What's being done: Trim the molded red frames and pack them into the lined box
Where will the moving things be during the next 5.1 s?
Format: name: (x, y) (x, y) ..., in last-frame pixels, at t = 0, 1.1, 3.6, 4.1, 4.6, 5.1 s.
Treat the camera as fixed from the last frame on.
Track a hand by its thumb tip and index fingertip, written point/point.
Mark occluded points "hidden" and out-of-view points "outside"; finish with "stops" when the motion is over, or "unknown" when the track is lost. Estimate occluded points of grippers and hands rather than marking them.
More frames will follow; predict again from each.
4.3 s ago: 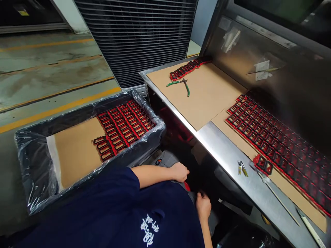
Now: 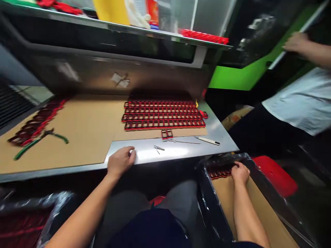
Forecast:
plastic-lined dark box with several rows of red frames: (31, 224) (31, 224) (31, 224) (31, 224) (31, 224) outside
left hand: (132, 151)/(132, 149) (132, 151)/(133, 149) (145, 199)/(144, 197) unknown
right hand: (236, 166)/(235, 161) (161, 138)/(162, 137) unknown

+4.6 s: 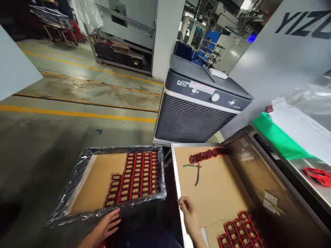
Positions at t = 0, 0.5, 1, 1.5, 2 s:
plastic-lined dark box with several rows of red frames: (115, 181) (121, 178) (123, 176) (122, 170) (113, 153)
left hand: (111, 206)/(119, 214) (130, 202)/(132, 203) (134, 199)/(133, 200) (131, 190)/(131, 191) (116, 173)/(117, 174)
right hand: (174, 202)/(172, 205) (178, 205)/(179, 211) (180, 215)/(183, 216) (180, 215)/(183, 217) (180, 212)/(182, 219)

